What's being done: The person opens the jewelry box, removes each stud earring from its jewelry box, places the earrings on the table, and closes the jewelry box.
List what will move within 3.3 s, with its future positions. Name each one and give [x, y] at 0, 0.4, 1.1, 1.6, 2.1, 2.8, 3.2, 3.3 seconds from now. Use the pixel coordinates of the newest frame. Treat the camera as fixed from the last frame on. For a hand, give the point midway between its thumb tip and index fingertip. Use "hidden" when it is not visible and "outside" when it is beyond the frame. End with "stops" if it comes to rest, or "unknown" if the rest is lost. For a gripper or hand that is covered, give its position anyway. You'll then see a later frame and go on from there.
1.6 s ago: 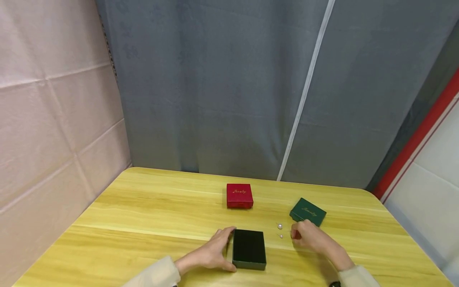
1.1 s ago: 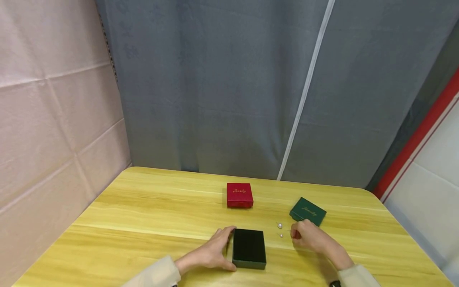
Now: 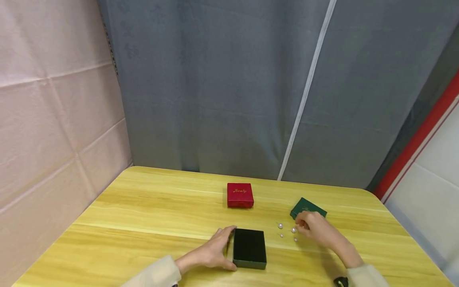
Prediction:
right hand: [296, 229] [304, 218] [313, 213] stops

